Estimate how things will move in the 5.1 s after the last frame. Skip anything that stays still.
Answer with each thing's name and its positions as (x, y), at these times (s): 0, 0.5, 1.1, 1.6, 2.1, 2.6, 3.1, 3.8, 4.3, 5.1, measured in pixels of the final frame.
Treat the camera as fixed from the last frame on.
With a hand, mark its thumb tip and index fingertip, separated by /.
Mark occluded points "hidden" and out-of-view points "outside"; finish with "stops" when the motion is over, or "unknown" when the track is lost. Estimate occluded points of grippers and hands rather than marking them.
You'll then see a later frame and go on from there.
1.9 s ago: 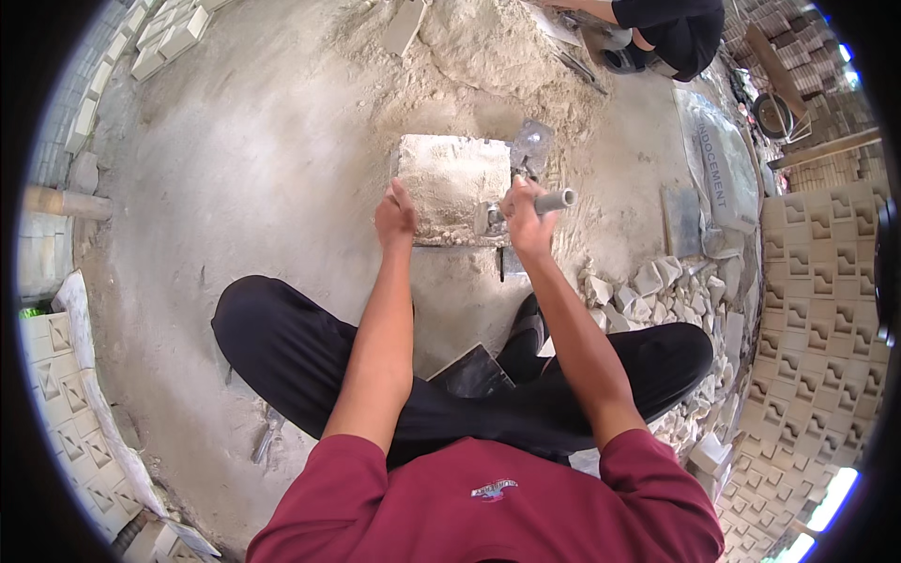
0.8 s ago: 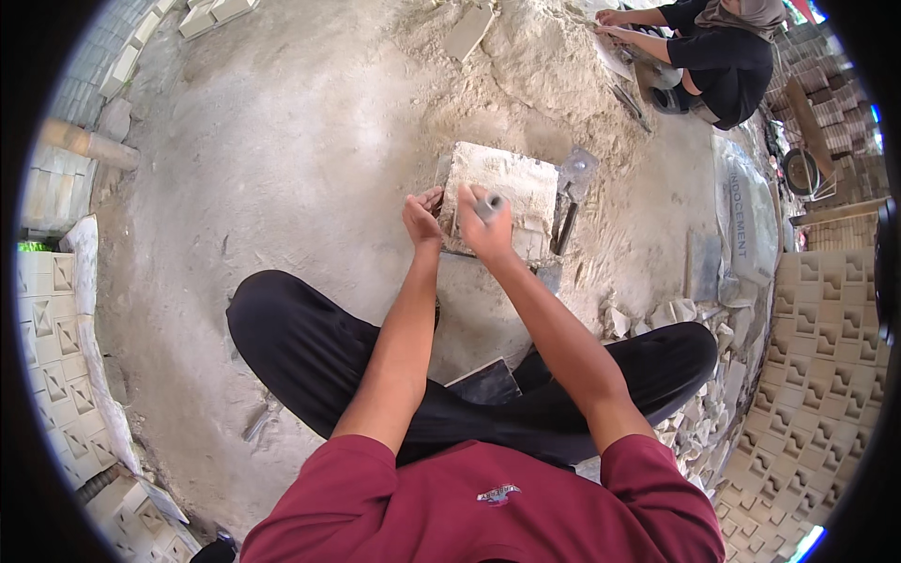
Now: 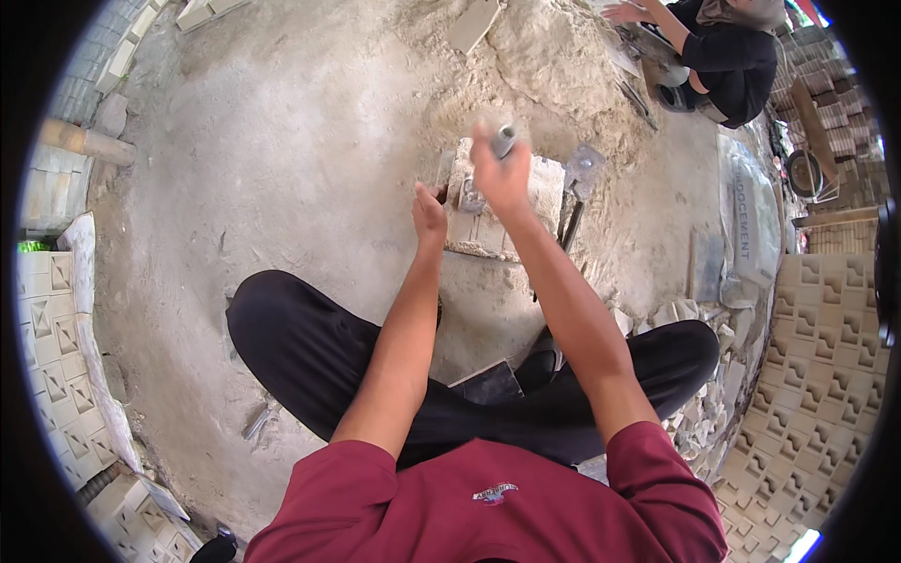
metal mallet with pipe handle: (489, 166) (489, 127) (503, 119) (518, 149) (513, 174) (546, 182) (558, 158) (583, 177) (572, 191) (515, 205)
left hand: (416, 183)/(443, 185) (430, 183)/(446, 187) (450, 184)/(450, 168) (449, 185)/(449, 171) (446, 183)/(446, 182) (452, 181)/(448, 168) (450, 184)/(449, 167) (450, 180)/(448, 179) (447, 179)/(445, 178) (430, 179)/(446, 172)
right hand: (476, 129)/(479, 160) (478, 91)/(482, 124) (495, 81)/(496, 111) (510, 110)/(510, 141) (498, 139)/(501, 170) (545, 140)/(541, 172) (552, 117)/(550, 146) (589, 139)/(585, 169) (570, 157)/(566, 188) (502, 169)/(511, 203)

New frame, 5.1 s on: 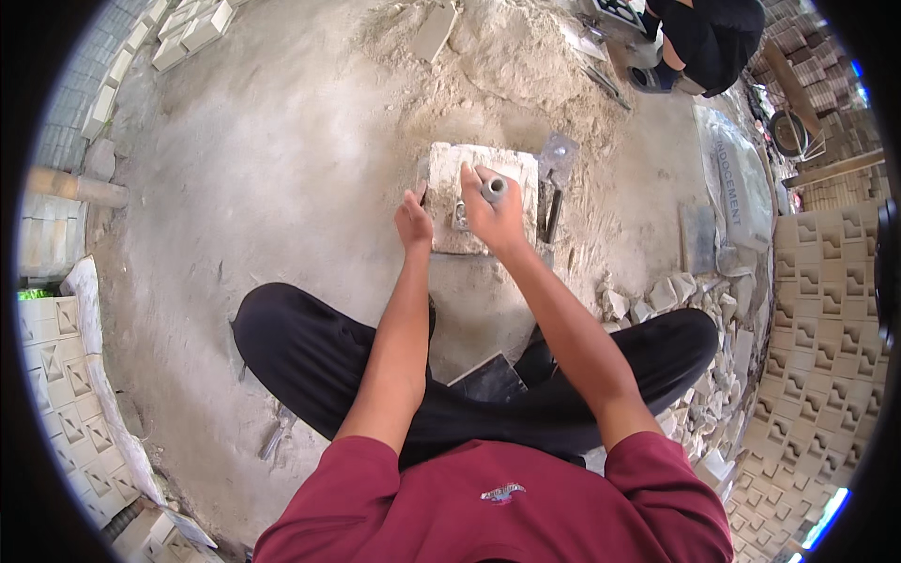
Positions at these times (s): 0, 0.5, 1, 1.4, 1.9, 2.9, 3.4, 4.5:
metal mallet with pipe handle: (480, 201) (446, 214) (451, 179) (447, 151) (453, 122) (608, 219) (588, 220) (583, 222)
square-bladed trowel: (556, 162) (556, 162) (556, 162) (556, 162) (556, 162) (556, 162) (556, 162) (601, 164)
left hand: (404, 190)/(420, 182) (386, 198)/(424, 186) (382, 190)/(419, 182) (381, 186)/(423, 171) (390, 172)/(429, 164) (538, 206)/(521, 176) unknown
right hand: (463, 169)/(476, 200) (429, 179)/(433, 209) (438, 145)/(446, 175) (433, 119)/(442, 150) (436, 92)/(444, 123) (607, 185)/(602, 206) (583, 190)/(590, 187) (606, 179)/(609, 190)

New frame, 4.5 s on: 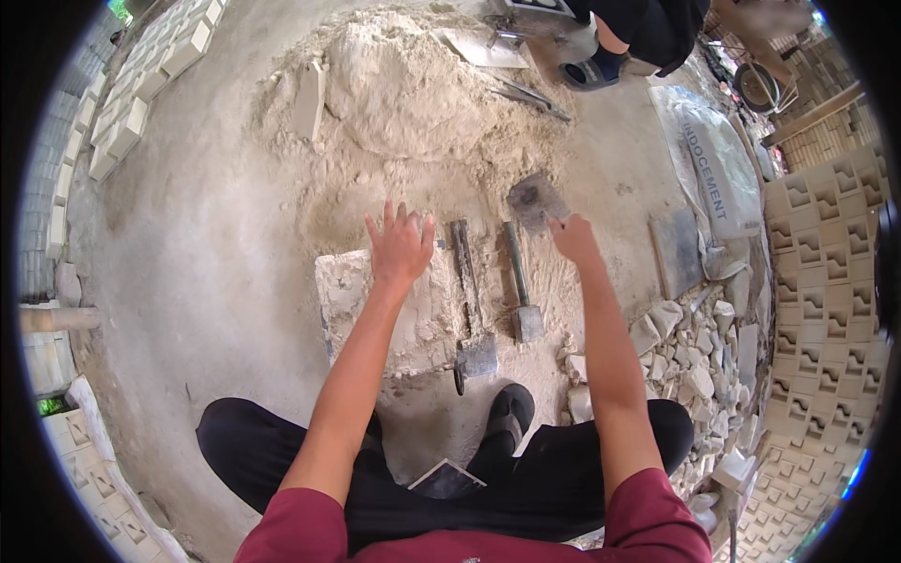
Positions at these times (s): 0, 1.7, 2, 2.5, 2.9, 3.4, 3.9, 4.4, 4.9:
square-bladed trowel: (539, 205) (441, 192) (425, 196) (383, 287) (493, 234) (449, 200) (376, 176) (406, 223) (394, 276)
left hand: (429, 221)/(412, 214) (366, 242)/(360, 226) (340, 268)/(326, 251) (337, 299)/(325, 275) (371, 298)/(344, 270) (354, 245)/(335, 236) (349, 253)/(333, 243) (346, 260)/(334, 242) (355, 295)/(336, 270)
right hand: (550, 220)/(558, 230) (461, 211)/(465, 213) (457, 226)/(460, 219) (425, 334)/(432, 310) (511, 244)/(517, 244) (458, 208)/(467, 208) (378, 182)/(381, 180) (440, 253)/(444, 234) (445, 321)/(442, 293)

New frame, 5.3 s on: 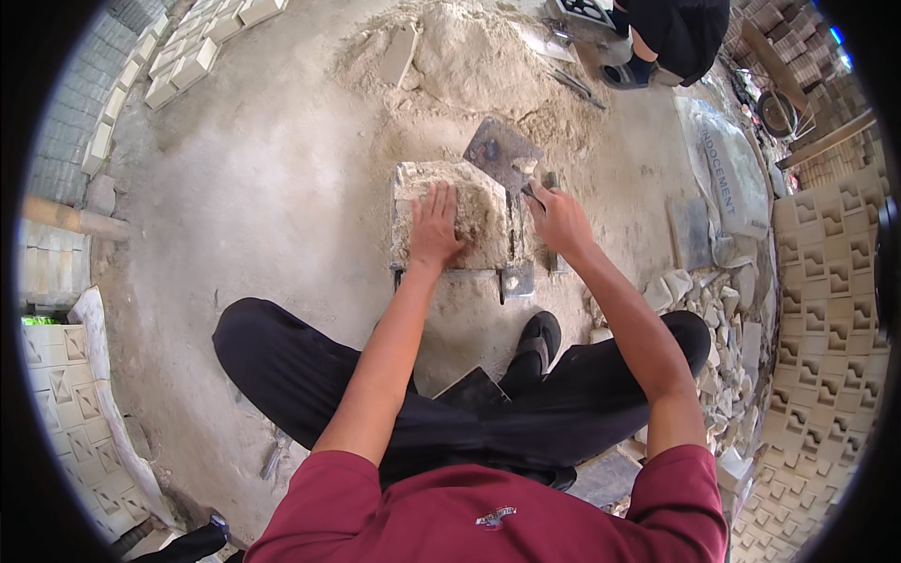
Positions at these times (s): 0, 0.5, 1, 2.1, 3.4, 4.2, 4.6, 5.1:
square-bladed trowel: (505, 159) (450, 205) (427, 190) (434, 183) (411, 235) (475, 222) (426, 224) (411, 221)
left hand: (469, 235)/(446, 187) (409, 225)/(386, 200) (368, 213)/(397, 215) (366, 202)/(406, 200) (354, 207)/(393, 204) (396, 198)/(392, 203) (370, 195)/(399, 197) (354, 205)/(392, 200)
right hand: (531, 202)/(533, 184) (478, 227)/(477, 222) (471, 217)/(475, 213) (443, 215)/(443, 203) (437, 268)/(434, 249) (477, 262)/(475, 247) (453, 254)/(452, 240) (427, 258)/(423, 246)

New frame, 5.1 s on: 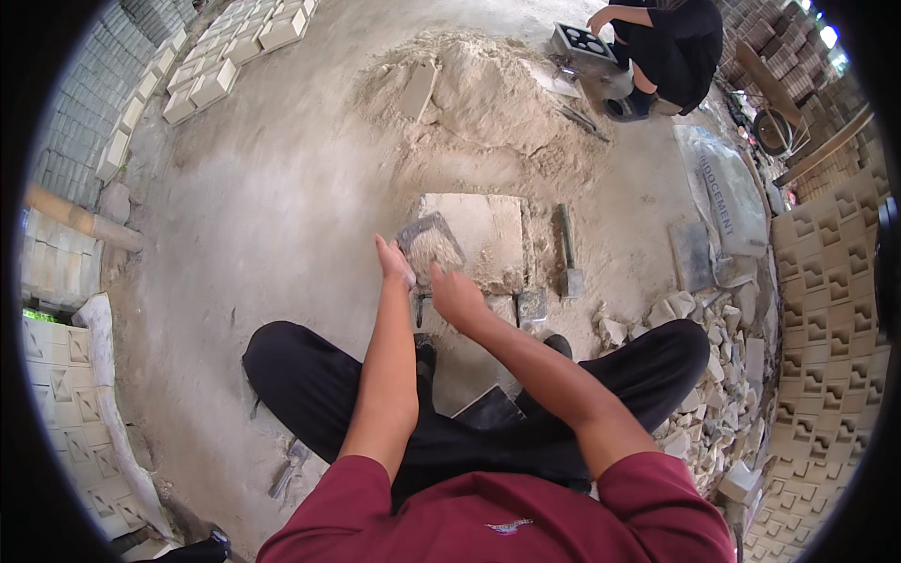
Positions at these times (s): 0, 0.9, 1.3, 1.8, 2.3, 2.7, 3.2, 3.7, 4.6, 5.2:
square-bladed trowel: (429, 248) (446, 227) (452, 264) (447, 252) (446, 193) (431, 257) (427, 263) (453, 259) (427, 270) (433, 281)
left hand: (372, 232)/(407, 228) (393, 225)/(416, 229) (390, 223)/(415, 226) (381, 227)/(409, 232) (388, 227)/(416, 234) (383, 232)/(410, 234) (377, 235)/(402, 238) (382, 234)/(412, 235) (372, 267)/(403, 255) (349, 256)/(378, 245)
right hand: (445, 283)/(441, 272) (451, 261)/(448, 247) (471, 300)/(465, 281) (459, 286)/(459, 273) (457, 223)/(456, 210) (458, 294)/(453, 273) (466, 295)/(458, 276) (469, 286)/(465, 270) (466, 278)/(470, 280) (462, 298)/(464, 298)

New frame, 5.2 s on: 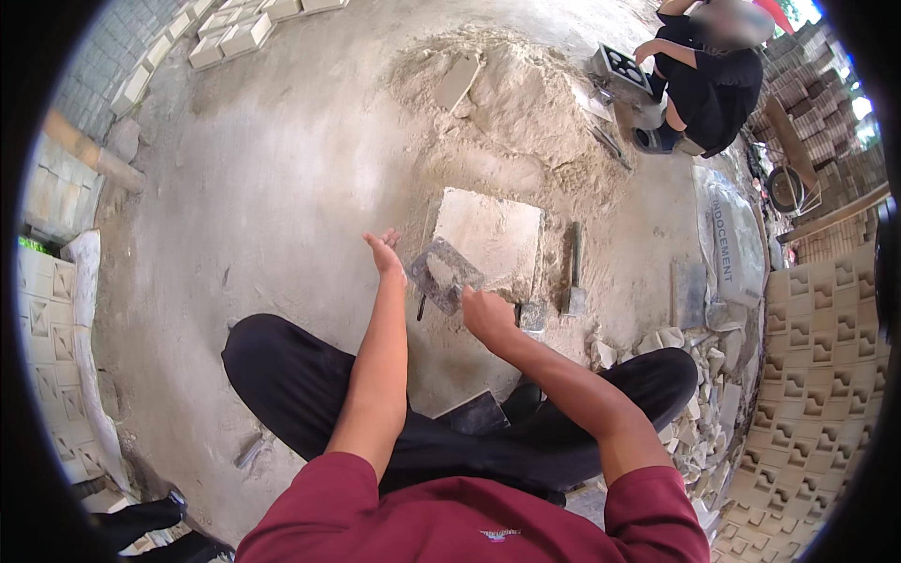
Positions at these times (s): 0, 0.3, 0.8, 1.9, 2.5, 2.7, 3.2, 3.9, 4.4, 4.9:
square-bladed trowel: (446, 276) (469, 197) (485, 251) (476, 251) (476, 240) (486, 193) (461, 197) (531, 199) (474, 241) (475, 227)
left hand: (365, 234)/(394, 228) (403, 222)/(429, 227) (425, 216)/(428, 225) (411, 216)/(426, 221) (404, 212)/(441, 224) (402, 218)/(441, 232) (381, 228)/(408, 235) (415, 225)/(437, 232) (393, 226)/(424, 229) (389, 223)/(417, 229)
right hand: (473, 298)/(474, 298) (491, 225)/(491, 227) (505, 274)/(508, 275) (504, 272)/(507, 275) (494, 262)/(496, 267) (494, 219)/(498, 227) (478, 226)/(479, 229) (542, 227)/(545, 232) (495, 268)/(495, 269) (491, 256)/(493, 259)

